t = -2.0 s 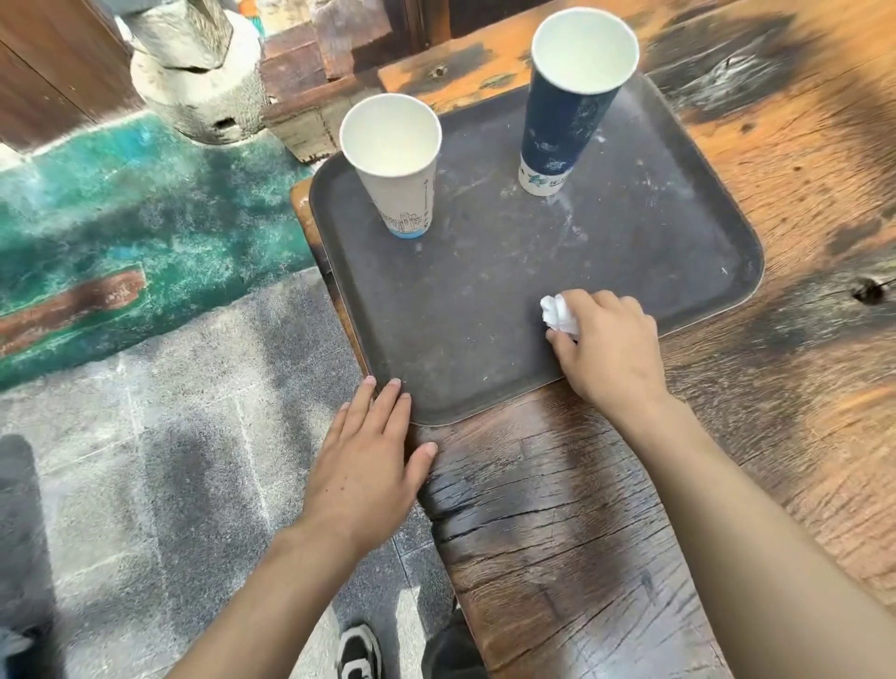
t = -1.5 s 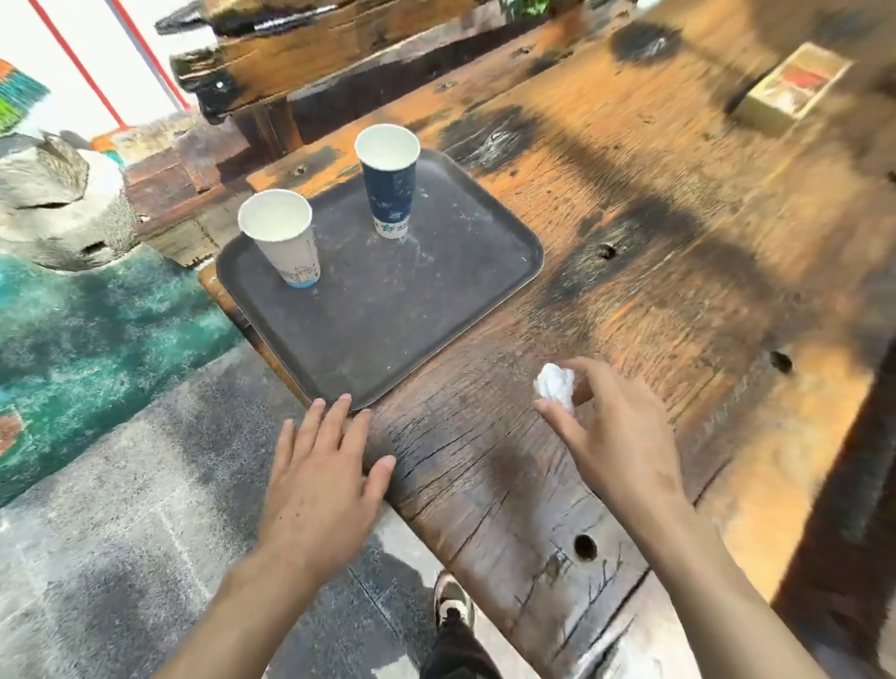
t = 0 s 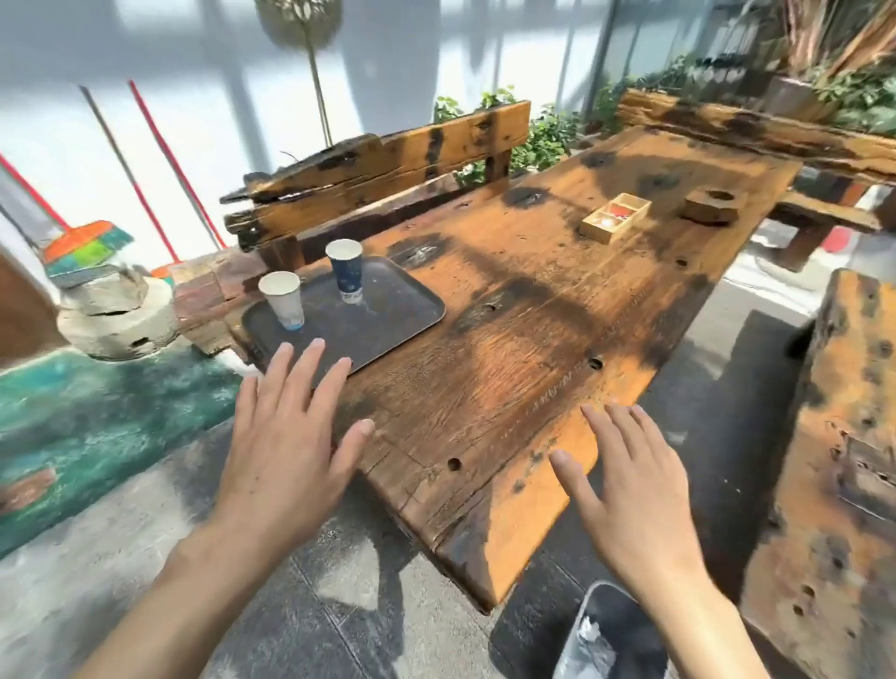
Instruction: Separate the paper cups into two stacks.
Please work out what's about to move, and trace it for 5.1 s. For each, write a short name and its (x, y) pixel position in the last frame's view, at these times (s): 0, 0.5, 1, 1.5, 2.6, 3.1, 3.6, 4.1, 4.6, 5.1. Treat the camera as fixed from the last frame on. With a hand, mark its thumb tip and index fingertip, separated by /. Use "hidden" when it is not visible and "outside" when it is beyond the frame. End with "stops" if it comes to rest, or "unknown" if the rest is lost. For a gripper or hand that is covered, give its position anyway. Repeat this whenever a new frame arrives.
left hand: (366, 418)/(344, 360) outside unknown
right hand: (555, 450)/(584, 404) (94, 484)/(158, 372) unknown

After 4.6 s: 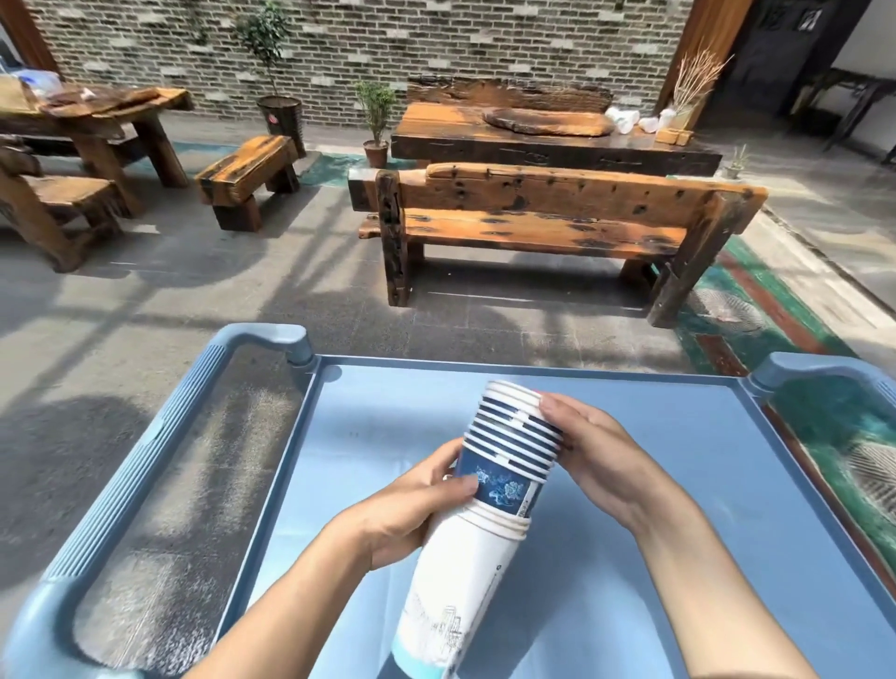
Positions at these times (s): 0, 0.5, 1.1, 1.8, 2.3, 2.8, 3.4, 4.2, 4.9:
stack of blue paper cups: (505, 456) (491, 483) (438, 473) (449, 459) (483, 467) (484, 455) (463, 444) (445, 436) (445, 436)
short stack of white paper cups: (519, 398) (506, 416) (616, 419) (602, 490) stops
taller stack of white paper cups: (455, 588) (450, 603) (402, 601) (427, 595) (437, 602) (422, 587) (318, 550) (411, 560) (668, 443)
left hand: (496, 488)/(500, 444) (481, 447)/(512, 466) (417, 449)/(446, 454) (427, 433)/(456, 442) (436, 448)/(478, 457) (465, 500)/(458, 440) (285, 477)/(305, 436) (380, 462)/(418, 448) (437, 481)/(437, 464)
right hand: (538, 407)/(512, 404) (530, 425)/(509, 405) (627, 407)/(671, 378) (609, 464)/(652, 418) (486, 467)/(496, 421) (489, 455)/(505, 412) (442, 463)/(494, 396) (501, 449)/(514, 419) (712, 450)/(773, 399)

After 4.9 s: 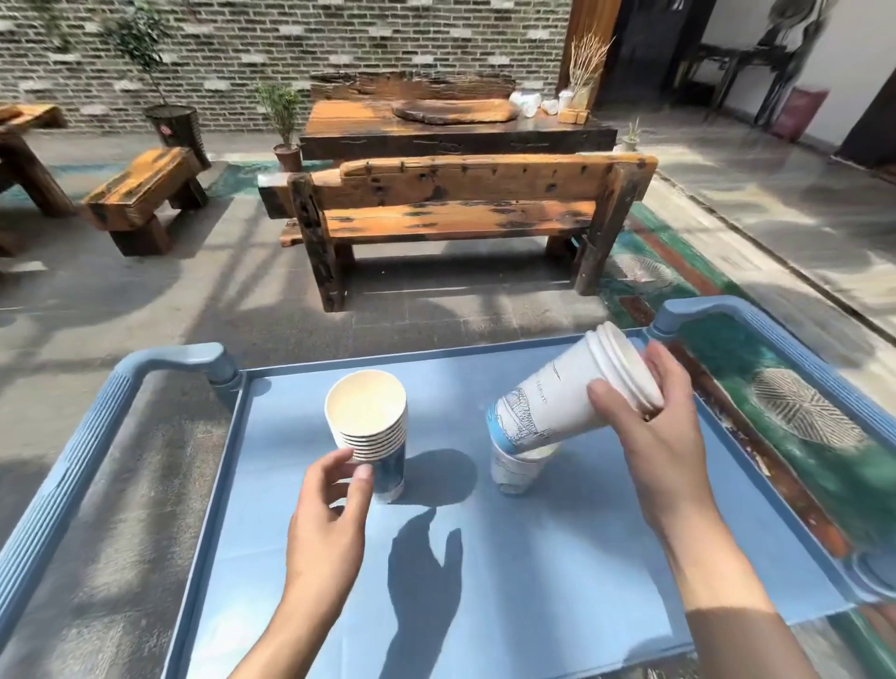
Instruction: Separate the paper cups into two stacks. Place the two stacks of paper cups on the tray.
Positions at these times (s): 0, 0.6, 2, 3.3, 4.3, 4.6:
stack of blue paper cups: (371, 434) (370, 433) (486, 440) hidden hidden hidden
short stack of white paper cups: (518, 468) (511, 467) (604, 470) hidden hidden hidden
taller stack of white paper cups: (574, 392) (523, 429) (630, 388) hidden hidden hidden
left hand: (365, 466)/(362, 450) (397, 472)/(359, 420) (483, 428)/(484, 408) unknown
right hand: (593, 387)/(642, 336) (503, 458)/(539, 388) (627, 449)/(601, 430) unknown

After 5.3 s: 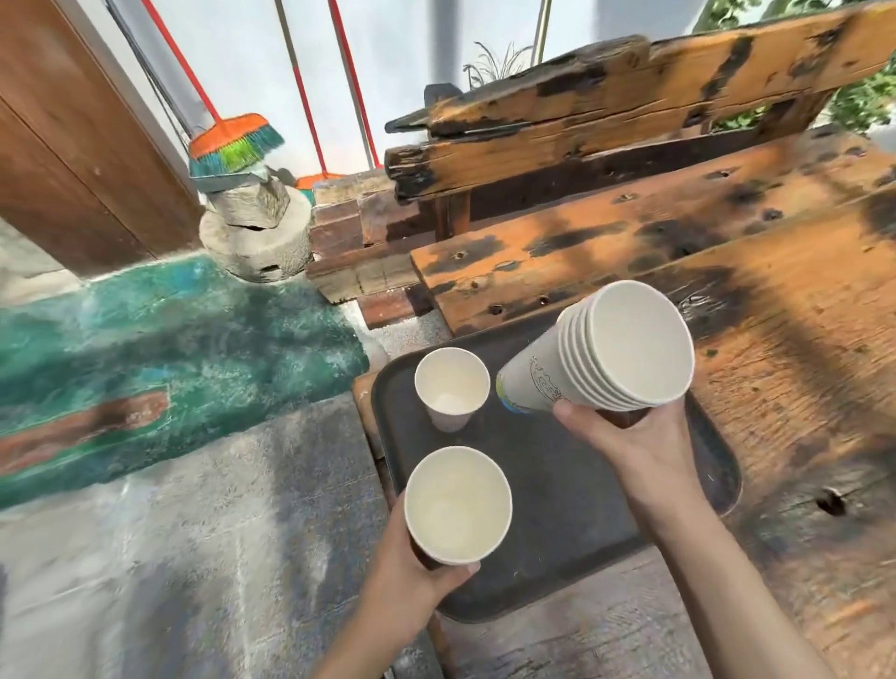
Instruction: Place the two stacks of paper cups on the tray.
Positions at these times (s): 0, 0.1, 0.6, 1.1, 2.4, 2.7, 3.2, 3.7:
stack of blue paper cups: (456, 508) (446, 515) (461, 524) (513, 517) (605, 338) stops
short stack of white paper cups: (535, 374) (506, 356) (450, 411) (450, 411) (450, 411) (450, 411) (450, 411) (472, 418)
taller stack of white paper cups: (622, 347) (589, 321) (452, 374) (452, 374) (452, 374) (452, 374) (452, 374) (477, 378)
left hand: (478, 570)/(437, 487) (475, 574)/(430, 492) (481, 576)/(439, 493) (442, 568)/(469, 507) (478, 666)/(458, 577) (472, 671)/(457, 583) (474, 454)/(422, 399) (500, 429)/(459, 385)
right hand: (553, 414)/(606, 338) (524, 389)/(575, 314) (467, 426)/(481, 350) (494, 592)/(518, 483) (580, 364)/(630, 316) (578, 372)/(626, 320) (571, 389)/(615, 331) (562, 390)/(600, 336)

